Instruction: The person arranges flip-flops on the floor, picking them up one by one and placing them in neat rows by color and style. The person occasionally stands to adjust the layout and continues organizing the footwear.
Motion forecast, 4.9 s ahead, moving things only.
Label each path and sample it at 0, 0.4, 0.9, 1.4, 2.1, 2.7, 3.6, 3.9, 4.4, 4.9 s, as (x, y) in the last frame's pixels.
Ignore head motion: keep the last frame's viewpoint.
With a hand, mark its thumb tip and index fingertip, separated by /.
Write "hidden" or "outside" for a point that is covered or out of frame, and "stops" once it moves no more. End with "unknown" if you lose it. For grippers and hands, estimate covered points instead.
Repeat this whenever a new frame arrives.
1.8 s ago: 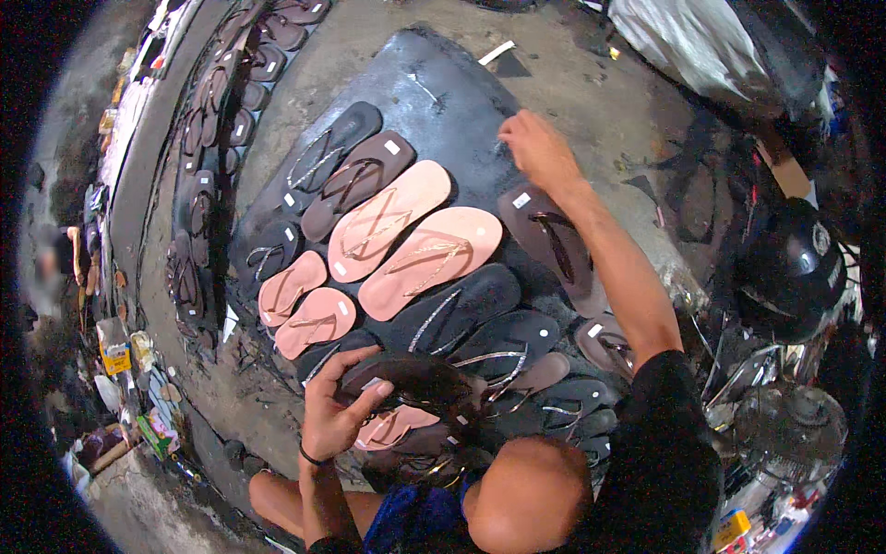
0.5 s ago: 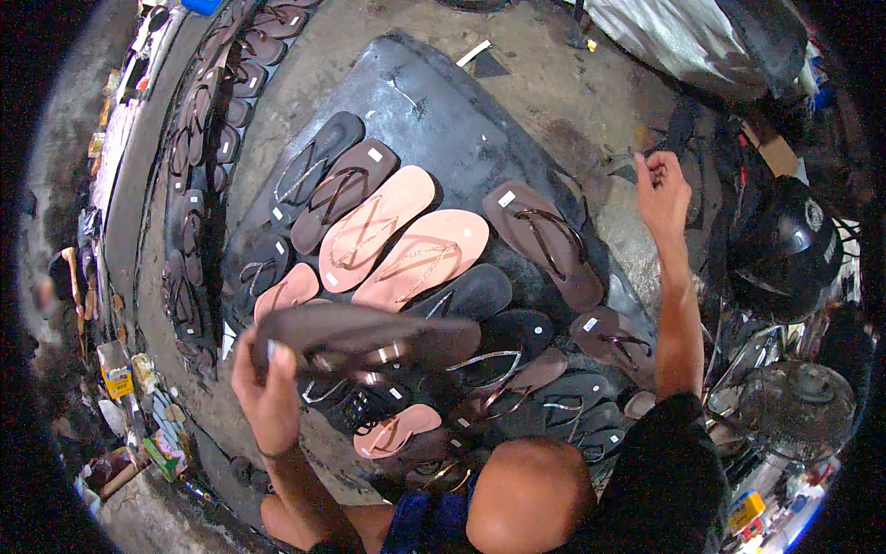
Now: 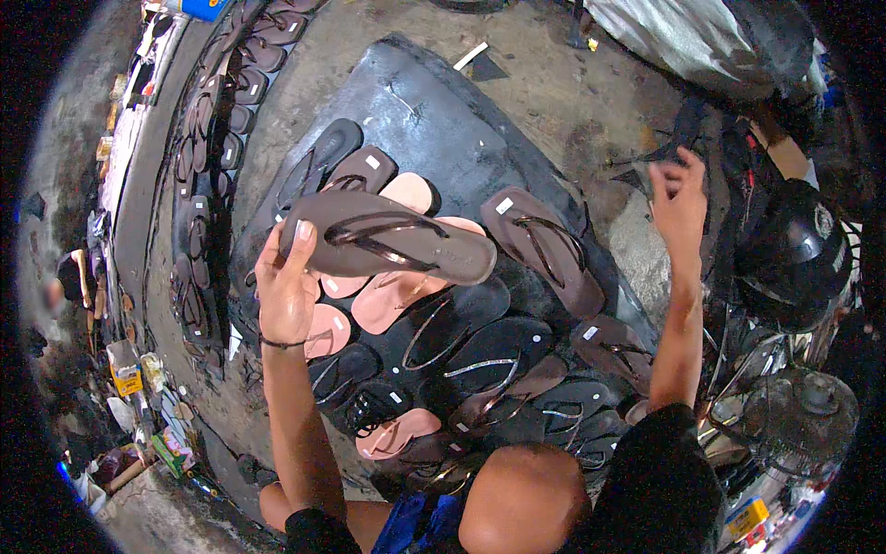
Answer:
brown flip-flop with glossy straps: (388, 238) (414, 172) (419, 132) (424, 128) (430, 124) stops
left hand: (302, 226)/(306, 213) (339, 130)/(336, 119) (373, 97)/(359, 88) (371, 93)/(362, 70) (323, 427)/(321, 405) unknown
right hand: (657, 175)/(672, 153) (496, 197)/(495, 175) (465, 175)/(476, 155) (457, 167)/(470, 145) (477, 164)/(483, 153) outside unknown

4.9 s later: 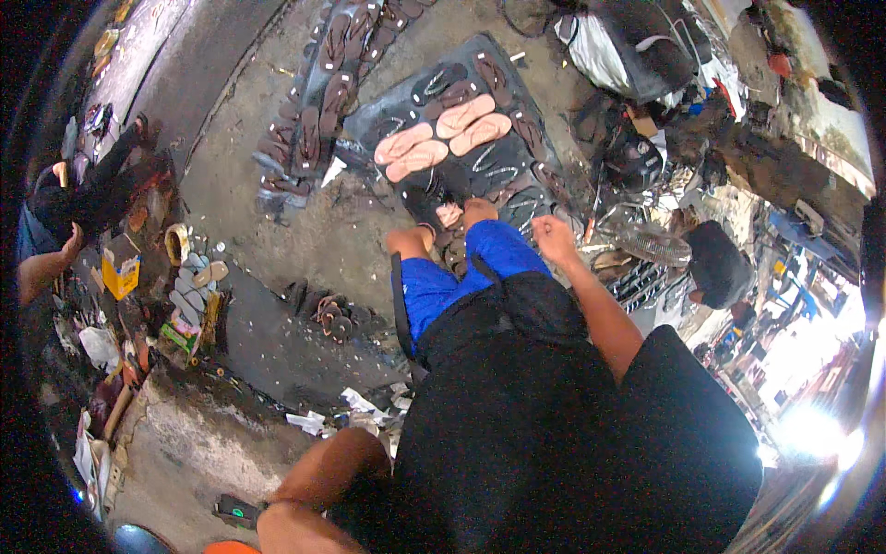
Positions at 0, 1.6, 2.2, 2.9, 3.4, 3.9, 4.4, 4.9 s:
left hand: outside (466, 370)/(461, 362) (466, 370)/(462, 364) (427, 328)/(423, 321) (390, 298)/(388, 292) (320, 231)/(320, 227) (291, 187)/(293, 185) (348, 86)/(346, 91)
right hand: (536, 223)/(536, 224) (584, 319)/(579, 323) (576, 298)/(572, 299) (564, 267)/(564, 274) (540, 200)/(539, 203) (517, 175)/(524, 190) (495, 150)/(496, 153) (503, 184)/(506, 190)

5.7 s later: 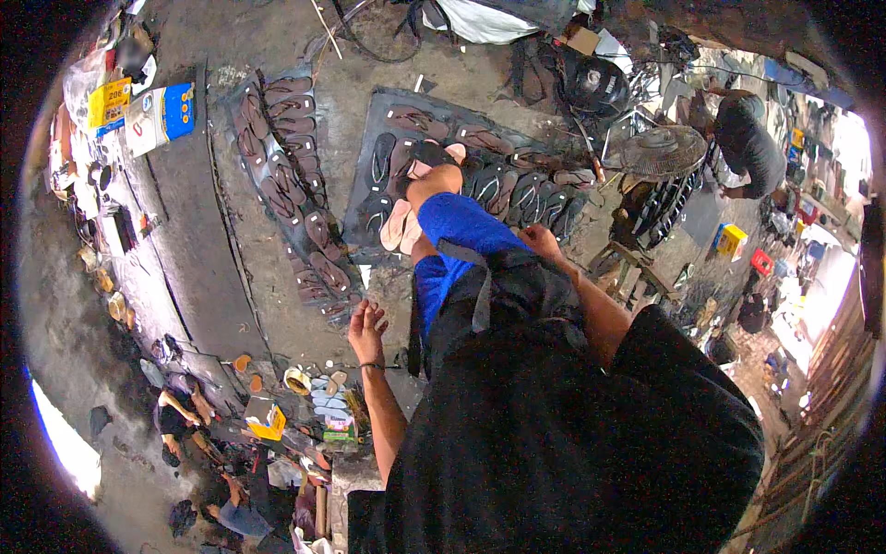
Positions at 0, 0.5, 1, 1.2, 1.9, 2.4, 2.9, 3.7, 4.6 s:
left hand: (370, 310)/(368, 303) (409, 304)/(405, 297) (427, 318)/(412, 312) (442, 302)/(415, 301) (438, 288)/(408, 293) (450, 303)/(429, 302) (507, 307)/(489, 307) (573, 321)/(564, 317) (582, 315)/(575, 312)
right hand: (517, 234)/(521, 233) (536, 249)/(537, 246) (540, 208)/(539, 209) (524, 189)/(524, 190) (530, 172)/(533, 174) (558, 173)/(557, 170) (583, 229)/(580, 232) (642, 232)/(642, 229) (650, 218)/(646, 215)

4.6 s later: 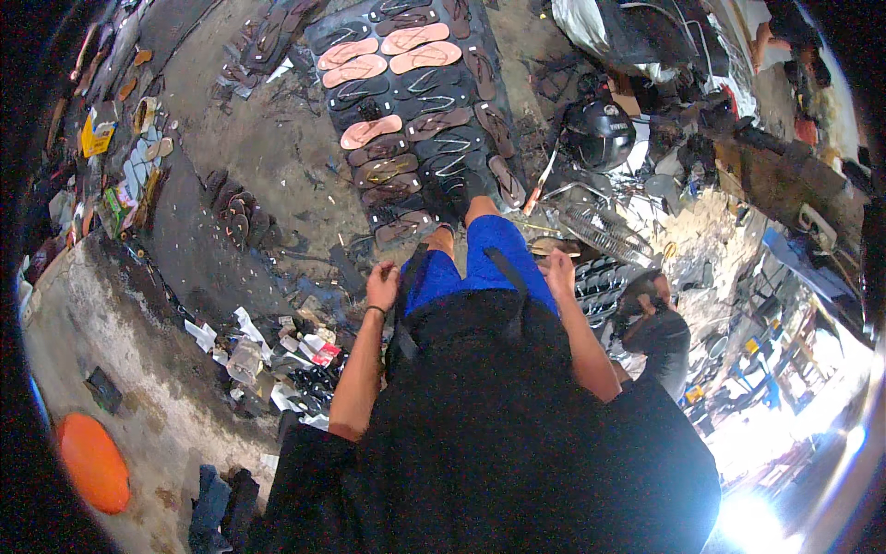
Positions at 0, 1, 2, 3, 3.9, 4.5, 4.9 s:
left hand: (396, 271)/(393, 263) (337, 150)/(335, 150) (272, 14)/(275, 17) outside outside (581, 72)/(577, 72) (570, 108)/(570, 107)
right hand: (554, 252)/(550, 253) (525, 102)/(527, 104) outside/(476, 4) (439, 68)/(429, 78) (432, 132)/(422, 134) (450, 190)/(443, 189) (462, 252)/(459, 245)

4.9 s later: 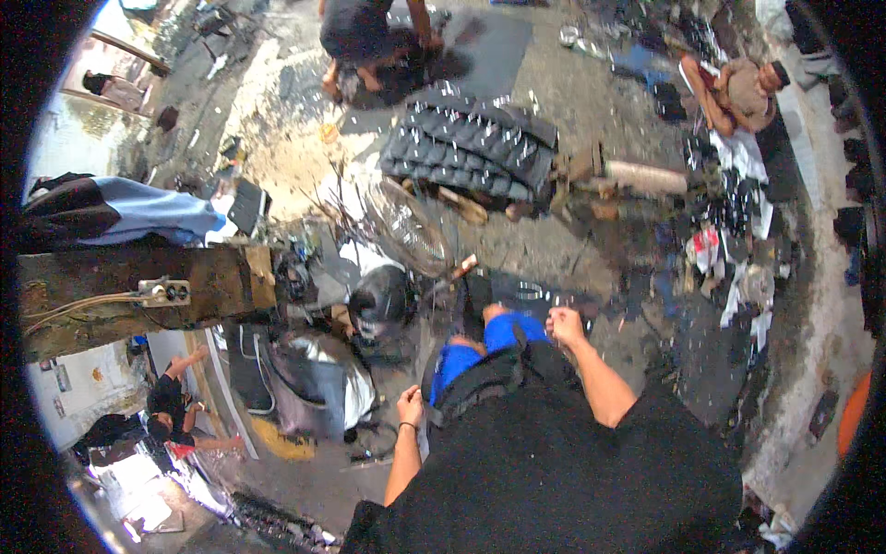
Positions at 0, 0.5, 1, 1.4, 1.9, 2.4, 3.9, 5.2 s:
long knife with wooden handle: (455, 270) (455, 270) (455, 270) (455, 270) (440, 278) (492, 273) (549, 293) hidden
dark rubber strip with a row of sandals attached: (549, 356) (549, 356) (549, 356) (549, 356) (549, 356) (549, 356) (540, 388) (540, 387)
left hand: (417, 390)/(414, 385) (472, 368)/(466, 364) (584, 335)/(580, 334) (591, 315)/(581, 321) (561, 277)/(546, 287) (554, 284)/(543, 290) (561, 300)/(559, 303) (569, 320)/(571, 323)
right hand: (549, 312)/(547, 315) (569, 237)/(574, 242) (569, 219)/(577, 222) (487, 247)/(481, 243) (455, 251)/(444, 250) (509, 269)/(506, 266) (558, 279)/(549, 278) (543, 310)/(540, 314)

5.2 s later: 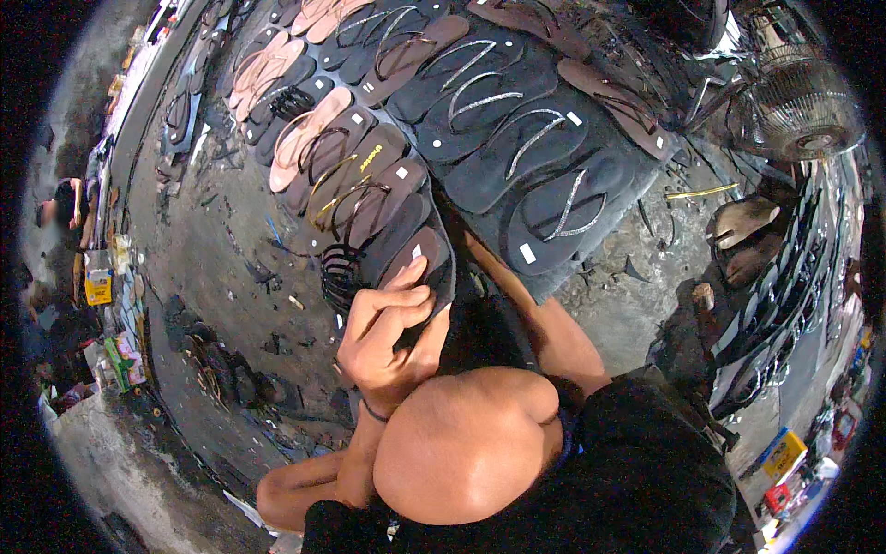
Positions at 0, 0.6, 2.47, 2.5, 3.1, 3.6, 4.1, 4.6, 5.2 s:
long knife with wooden handle: hidden hidden hidden hidden hidden hidden hidden (251, 20) outside
dark rubber strip with a row of sandals attached: (310, 136) (308, 133) (295, 151) (296, 163) (322, 156) (309, 168) (289, 181) (268, 200) (278, 190)
left hand: (441, 297)/(429, 301) (399, 318)/(382, 324) (319, 121)/(319, 118) (323, 129)/(323, 130) (274, 142)/(273, 148) (257, 171)/(245, 158) (221, 214)/(216, 189) (213, 287)/(204, 259) (193, 279)/(188, 259)
right hand: (473, 237)/(465, 227) (452, 179)/(444, 175) (372, 130)/(367, 121) (378, 139)/(373, 130) (369, 105)/(360, 109) (344, 64)/(337, 73) (308, 44)/(309, 55) (253, 30)/(267, 32) (239, 27)/(257, 19)

